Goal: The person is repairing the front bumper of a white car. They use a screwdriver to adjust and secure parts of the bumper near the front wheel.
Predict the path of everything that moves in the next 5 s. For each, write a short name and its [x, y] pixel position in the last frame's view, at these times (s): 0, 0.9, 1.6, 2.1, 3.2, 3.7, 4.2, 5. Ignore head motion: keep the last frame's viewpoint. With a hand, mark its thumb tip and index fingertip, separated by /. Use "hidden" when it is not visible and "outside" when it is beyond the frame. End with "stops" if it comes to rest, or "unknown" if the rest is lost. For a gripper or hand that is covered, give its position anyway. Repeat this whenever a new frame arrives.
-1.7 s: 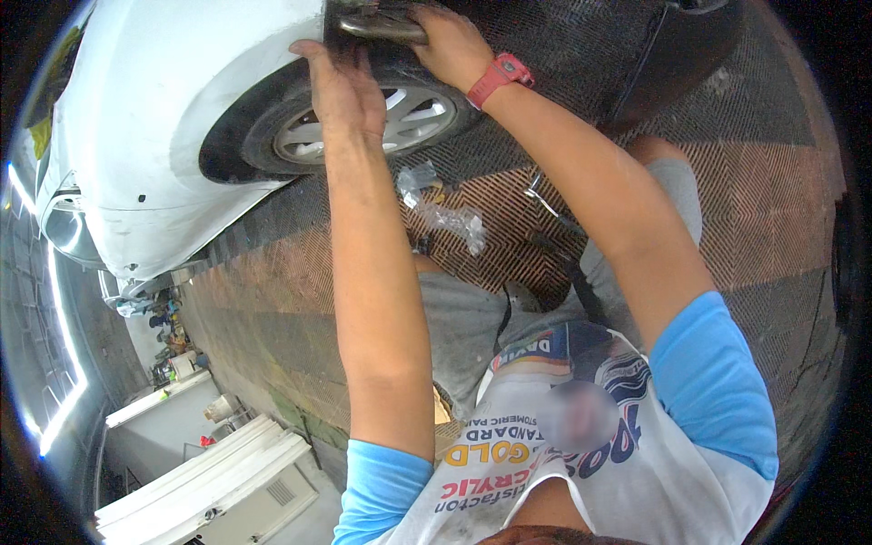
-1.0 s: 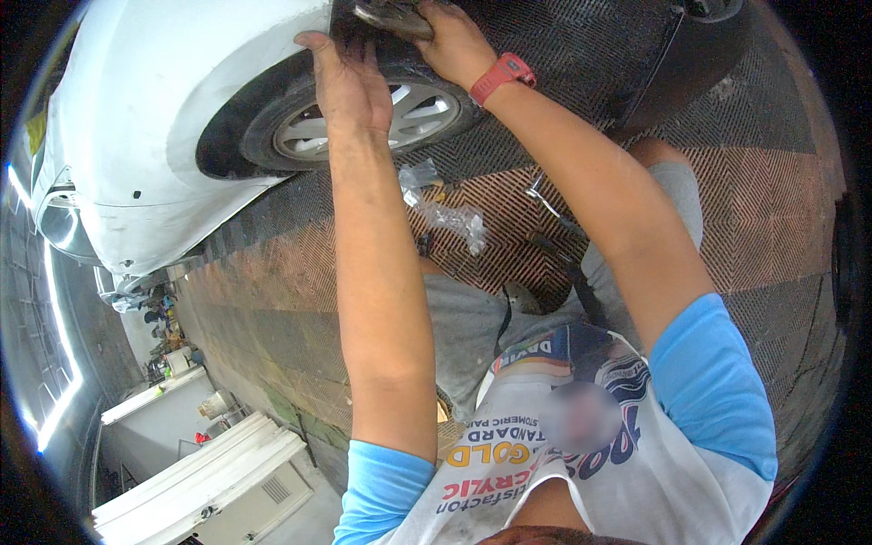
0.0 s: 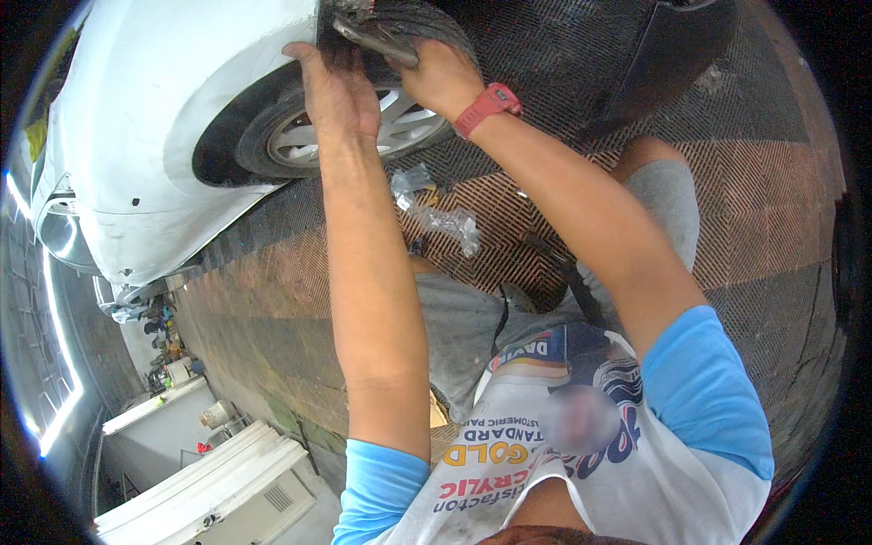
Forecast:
metal locking pliers: [379, 40] [494, 209] [491, 163] [419, 77] [395, 67] [380, 66] [430, 146] [398, 162]
left hand: [285, 46]/[333, 14] [348, 32]/[365, 23] [424, 123]/[429, 120] [449, 116]/[412, 78] [427, 117]/[377, 75] [407, 85]/[396, 68] [439, 139]/[429, 126] [413, 160]/[400, 140]
right hand: [394, 65]/[408, 52] [479, 220]/[491, 215] [483, 172]/[492, 148] [439, 118]/[443, 69] [391, 80]/[397, 40] [398, 145]/[402, 57] [487, 173]/[490, 164] [477, 167]/[479, 182]

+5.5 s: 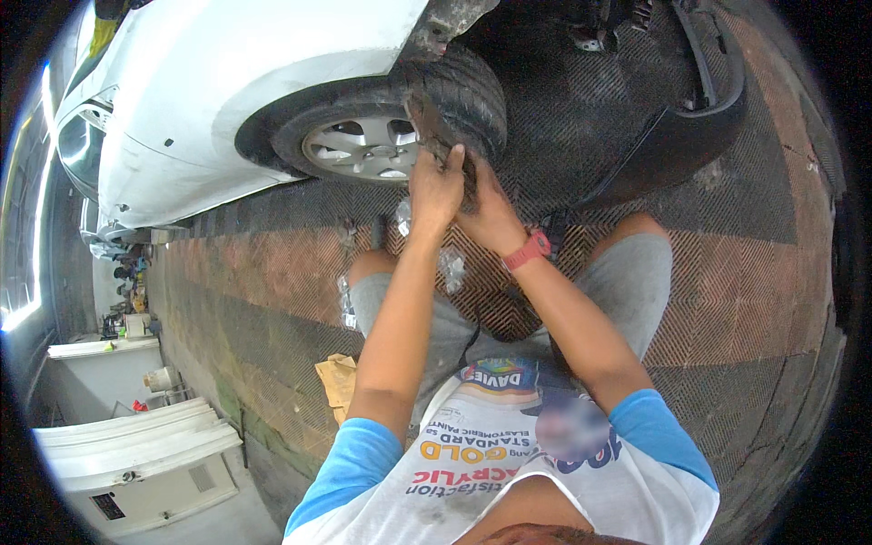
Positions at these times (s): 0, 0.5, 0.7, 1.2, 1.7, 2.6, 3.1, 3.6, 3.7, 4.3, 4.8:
metal locking pliers: [439, 139] [433, 104] [429, 103] [430, 94] [426, 91] [449, 169] [415, 190] [409, 189] [408, 189] [435, 148] [433, 106]
left hand: [457, 150]/[445, 144] [458, 124]/[437, 108] [451, 124]/[429, 108] [454, 113]/[433, 97] [445, 98]/[438, 93] [461, 173]/[453, 160] [421, 190]/[419, 174] [403, 179]/[410, 166] [403, 181]/[409, 169] [449, 155]/[443, 147] [448, 107]/[439, 94]
right hand: [455, 196]/[472, 152] [442, 161]/[452, 121] [443, 160]/[451, 118] [441, 153]/[450, 114] [441, 142]/[458, 112] [493, 201]/[486, 209] [480, 209]/[478, 220] [467, 221]/[471, 234] [469, 221]/[467, 239] [457, 216]/[478, 168] [453, 151]/[460, 115]

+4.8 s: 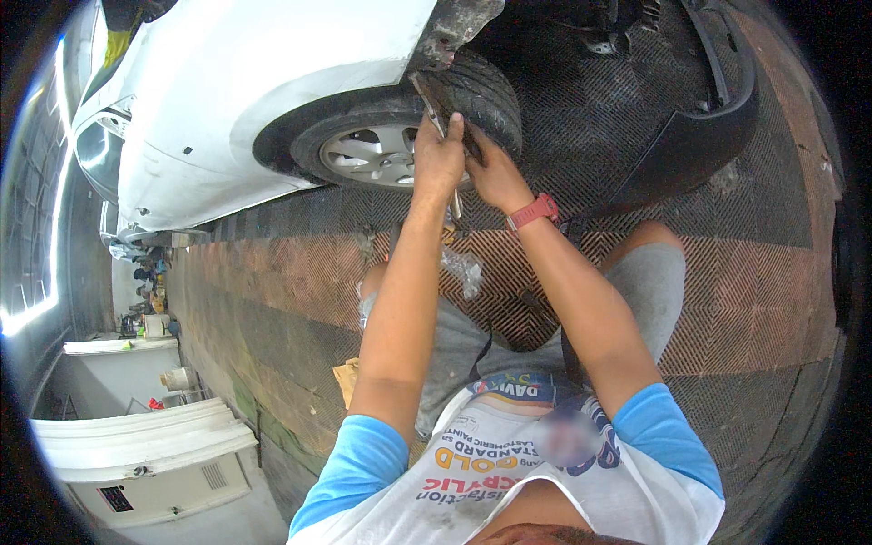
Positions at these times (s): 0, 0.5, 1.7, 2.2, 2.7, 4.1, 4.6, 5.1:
metal locking pliers: [444, 114] [441, 109] [441, 96] [440, 105] [439, 105] [429, 108] stops
left hand: [458, 115]/[450, 103] [453, 97]/[443, 96] [460, 89]/[444, 81] [362, 67]/[385, 60] stops
right hand: [465, 160]/[472, 123] [456, 190]/[472, 120] [456, 155]/[478, 113] [441, 132]/[470, 112] [444, 140]/[465, 124] [417, 142]/[438, 129] [420, 142]/[448, 122] [424, 150]/[447, 121]

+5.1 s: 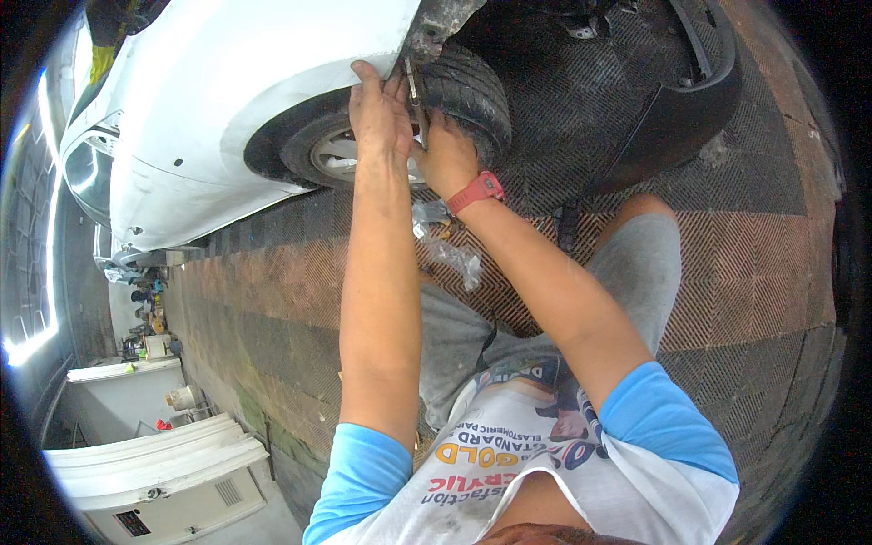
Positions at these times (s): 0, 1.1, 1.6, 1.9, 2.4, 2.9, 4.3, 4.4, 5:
metal locking pliers: [417, 104] [405, 112] [391, 112] [389, 113] [385, 121] [373, 135] [465, 256] [467, 254] [485, 300]
left hand: [353, 62]/[376, 57] [429, 143]/[442, 139] [433, 138]/[451, 132] [437, 140]/[450, 132] [440, 147]/[452, 134] [437, 150]/[446, 137] [506, 272]/[475, 273] [507, 272]/[475, 274] [533, 283]/[522, 274]
right hand: [415, 144]/[436, 114] [430, 148]/[444, 144] [436, 142]/[452, 141] [436, 138]/[453, 137] [435, 141]/[451, 138] [438, 152]/[447, 146] [570, 254]/[572, 259] [576, 259]/[579, 261] [565, 255]/[588, 246]

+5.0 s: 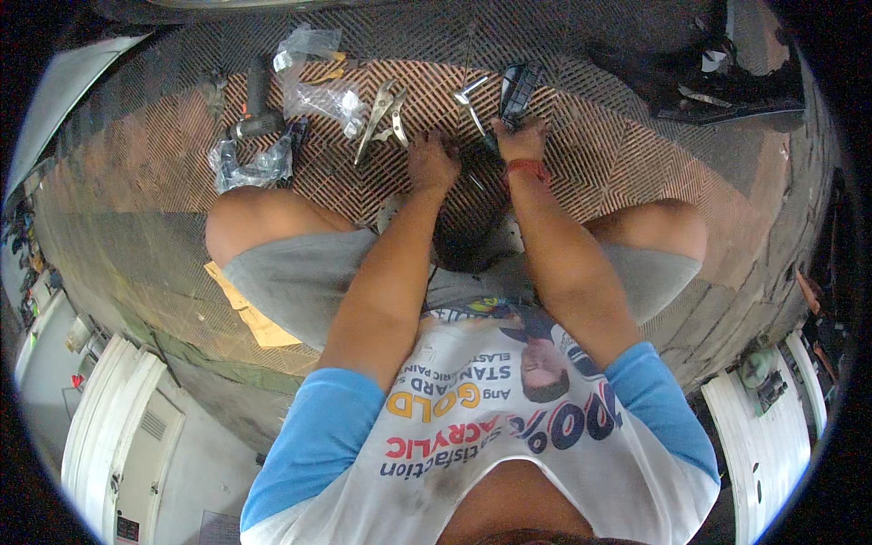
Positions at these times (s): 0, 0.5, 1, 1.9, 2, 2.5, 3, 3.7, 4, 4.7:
black plastic bumper bracket: [516, 98] [481, 40] outside hidden hidden hidden hidden hidden hidden hidden
left hand: [453, 149]/[439, 135] [421, 9]/outside outside unknown
right hand: [498, 122]/[529, 119] [521, 90]/[514, 79] unknown

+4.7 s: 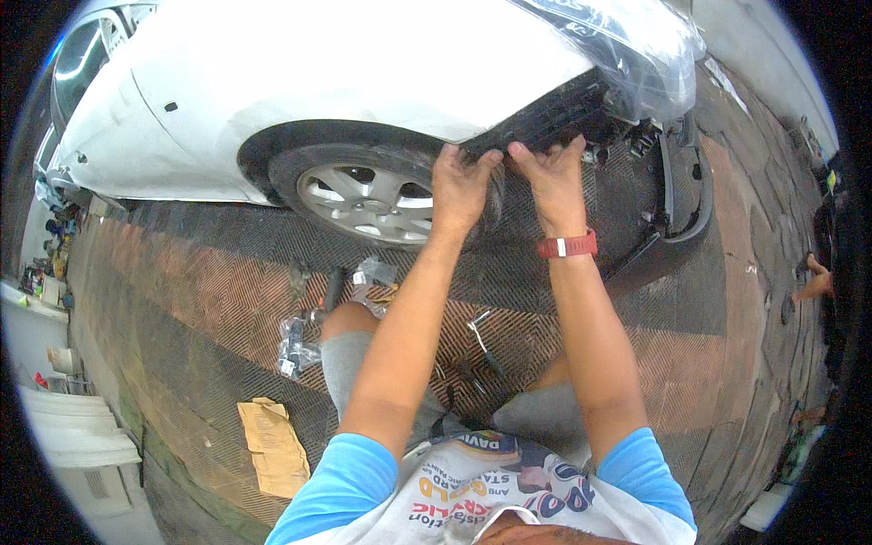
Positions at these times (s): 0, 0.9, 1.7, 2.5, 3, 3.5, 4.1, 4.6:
black plastic bumper bracket: [534, 120] [517, 120] [511, 112] [513, 118] hidden hidden [512, 129] [527, 125]
left hand: [495, 153]/[482, 142] [479, 149]/[467, 137] [483, 139]/[465, 125] [477, 140]/[470, 130] [496, 140]/[488, 129] [502, 136]/[497, 134] [483, 148]/[481, 138] [408, 134]/[485, 131]
right hand: [512, 146]/[569, 132] [489, 142]/[533, 128] [544, 100]/[565, 103] [563, 88]/[566, 89] [586, 109]/[604, 110] [574, 134]/[591, 116] [600, 175]/[618, 142] [559, 185]/[603, 114]

